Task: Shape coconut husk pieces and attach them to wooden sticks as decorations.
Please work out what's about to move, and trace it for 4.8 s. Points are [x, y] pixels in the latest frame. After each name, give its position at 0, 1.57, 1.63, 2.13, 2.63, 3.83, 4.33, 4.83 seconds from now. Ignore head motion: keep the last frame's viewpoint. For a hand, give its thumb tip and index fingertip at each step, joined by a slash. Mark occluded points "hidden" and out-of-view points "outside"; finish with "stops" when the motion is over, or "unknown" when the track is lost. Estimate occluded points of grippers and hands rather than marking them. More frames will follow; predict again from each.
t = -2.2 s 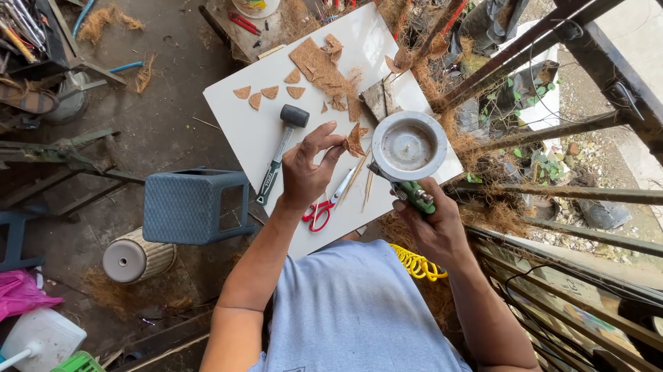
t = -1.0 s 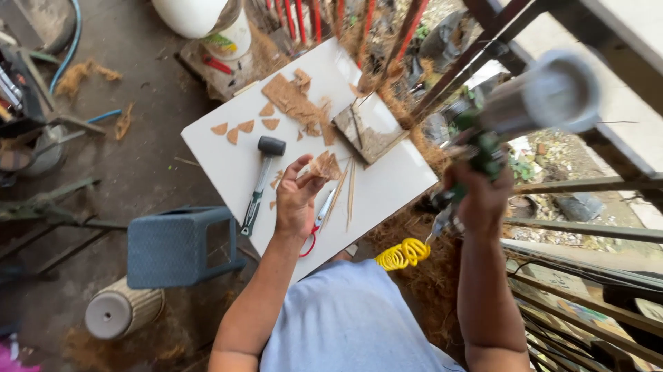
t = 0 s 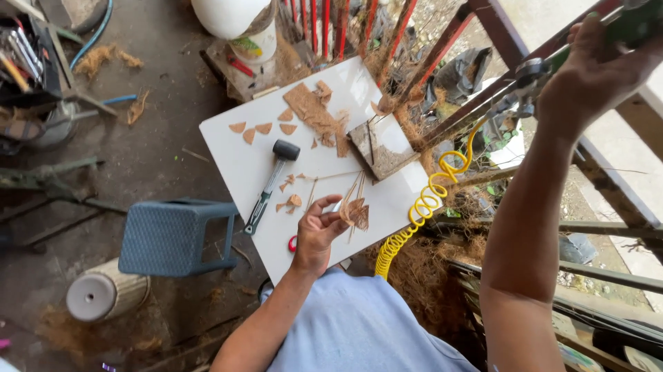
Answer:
green spray gun with metal cup: [622, 29] [621, 117] stops
coconut husk flower: [355, 214] outside outside outside [580, 333] [502, 299] [507, 295] [512, 296]
black hair dryer: hidden outside outside outside outside outside [577, 371] [582, 368]
yellow coiled air hose: [420, 212] [447, 252] stops
left hand: [349, 221]/[339, 197] outside/[542, 343] outside/[549, 351] outside [567, 343]/[562, 305] [498, 308]/[489, 276] [502, 308]/[490, 273] [508, 309]/[497, 273]
right hand: [591, 16]/[647, 12] outside outside outside outside outside outside outside

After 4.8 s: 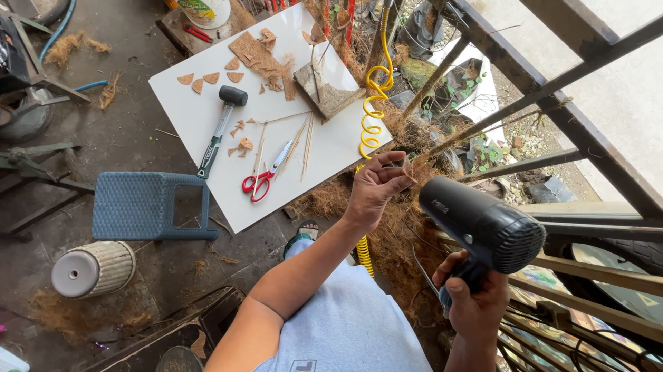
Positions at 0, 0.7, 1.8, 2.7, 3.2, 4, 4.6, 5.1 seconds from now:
coconut husk flower: [415, 170] [420, 168] [456, 238] [451, 240] [439, 226] [330, 197] [223, 187] [203, 184]
black hair dryer: [482, 227] [479, 228] outside outside [592, 270] stops
left hand: [409, 181]/[404, 154] [414, 180]/[409, 153] [447, 242]/[453, 214] [439, 247]/[443, 216] [430, 234]/[431, 203] [330, 207]/[328, 189] [225, 193]/[223, 176] [203, 190]/[201, 173]
right hand: [454, 277]/[462, 258] [457, 276]/[468, 255] outside outside outside [331, 198]/[342, 188] [220, 187]/[234, 179] [200, 180]/[216, 172]

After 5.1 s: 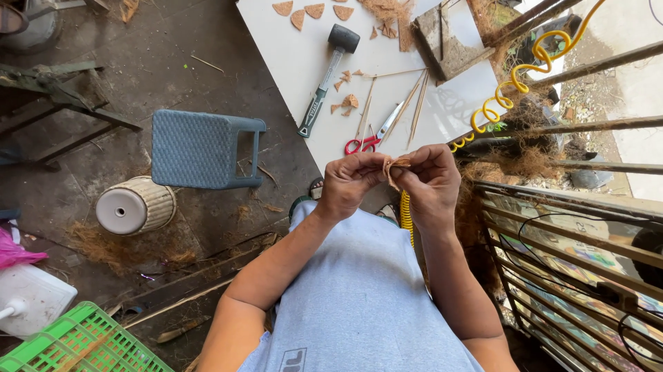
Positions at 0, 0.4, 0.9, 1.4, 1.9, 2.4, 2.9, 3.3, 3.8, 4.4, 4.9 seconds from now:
coconut husk flower: [394, 170] [388, 170] [383, 170] [380, 177] [375, 179] [367, 170] [367, 182] [370, 184] [371, 193] [375, 199] [375, 190]
left hand: [390, 176]/[389, 158] [384, 174]/[383, 159] [379, 176]/[375, 160] [382, 185]/[376, 168] [377, 186]/[368, 163] [368, 176]/[356, 158] [372, 188]/[364, 168] [373, 182]/[372, 172] [375, 194]/[382, 183] [380, 206]/[381, 194] [382, 200]/[380, 185]
right hand: [394, 167]/[416, 160] [390, 167]/[409, 156] [393, 167]/[399, 152] [386, 174]/[393, 161] [378, 179]/[390, 165] [386, 181]/[393, 177] [378, 186]/[380, 182] [380, 185]/[380, 185] [382, 189]/[384, 189] [386, 196]/[385, 193] [386, 193]/[386, 196]

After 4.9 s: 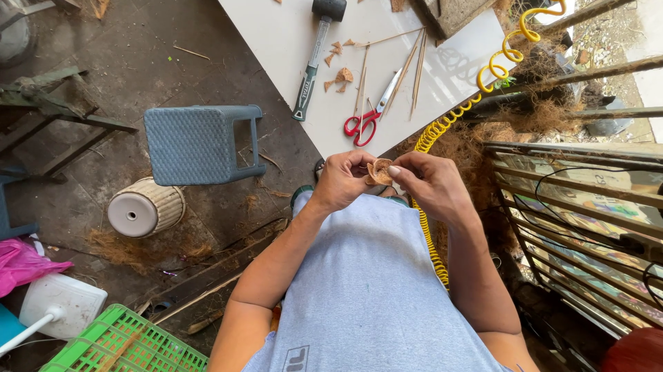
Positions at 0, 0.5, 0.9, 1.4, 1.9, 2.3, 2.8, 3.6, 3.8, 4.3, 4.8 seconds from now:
coconut husk flower: [380, 172] [383, 175] [381, 175] [383, 173] [379, 170] [378, 165] [377, 166] [395, 169] [397, 151] [404, 140] [398, 124]
left hand: [388, 180]/[384, 165] [387, 172]/[388, 161] [386, 173]/[387, 163] [387, 179]/[381, 169] [388, 177]/[379, 166] [388, 172]/[380, 165] [379, 163]/[379, 162] [398, 168]/[395, 164] [398, 155]/[394, 146] [398, 144]/[400, 135] [386, 147]/[393, 126]
right hand: [392, 173]/[392, 177] [387, 178]/[386, 173] [389, 178]/[385, 172] [391, 164]/[391, 160] [385, 170]/[386, 165] [383, 166]/[385, 157] [384, 163]/[381, 154] [403, 161]/[396, 157] [409, 148]/[406, 141] [409, 136]/[411, 130] [402, 127]/[405, 119]

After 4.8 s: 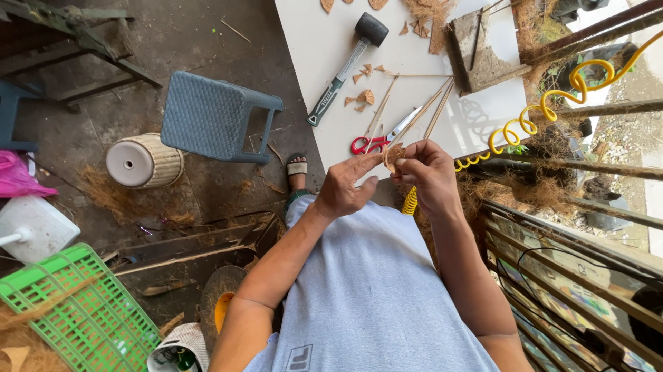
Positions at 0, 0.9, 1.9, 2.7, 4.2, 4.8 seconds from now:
coconut husk flower: [394, 157] [336, 145] [296, 145] [291, 144] [289, 140] [307, 149]
left hand: [375, 175]/[387, 157] [310, 134]/[311, 130] [267, 132]/[269, 132] [260, 134]/[261, 131] [257, 136]/[258, 130] [276, 126]/[280, 125]
right hand: [398, 160]/[403, 154] [333, 139]/[340, 135] [293, 125]/[288, 115] [291, 135]/[281, 129] [285, 134]/[283, 119] [302, 140]/[297, 121]

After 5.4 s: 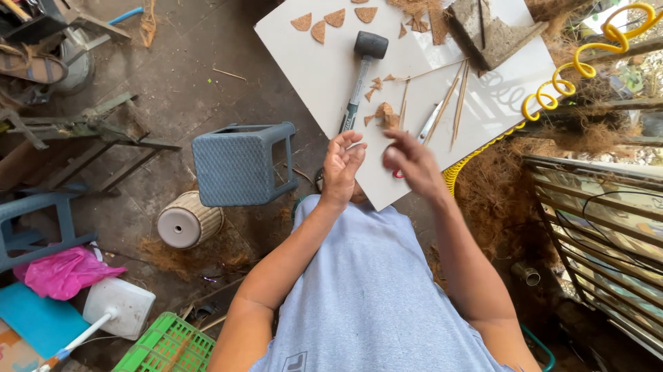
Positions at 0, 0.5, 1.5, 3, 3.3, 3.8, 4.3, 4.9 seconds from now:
coconut husk flower: [390, 119] [390, 119] [390, 119] [391, 126] [399, 151] [397, 130] [402, 124] [404, 123]
short wooden stick: hidden hidden [445, 101] [445, 153] [433, 163] [420, 145] [424, 138] [424, 138]
left hand: [364, 152]/[353, 133] [420, 173]/[420, 158] [355, 118]/[352, 126] [392, 127]/[392, 127] [401, 157]/[400, 153] [398, 132]/[396, 129] [402, 128]/[401, 122] [407, 131]/[404, 123]
right hand: [389, 149]/[388, 129] [430, 145]/[419, 157] [437, 123]/[442, 119] [441, 168]/[447, 162] [437, 177]/[438, 173] [430, 159]/[429, 152] [435, 150]/[432, 146] [435, 150]/[432, 147]

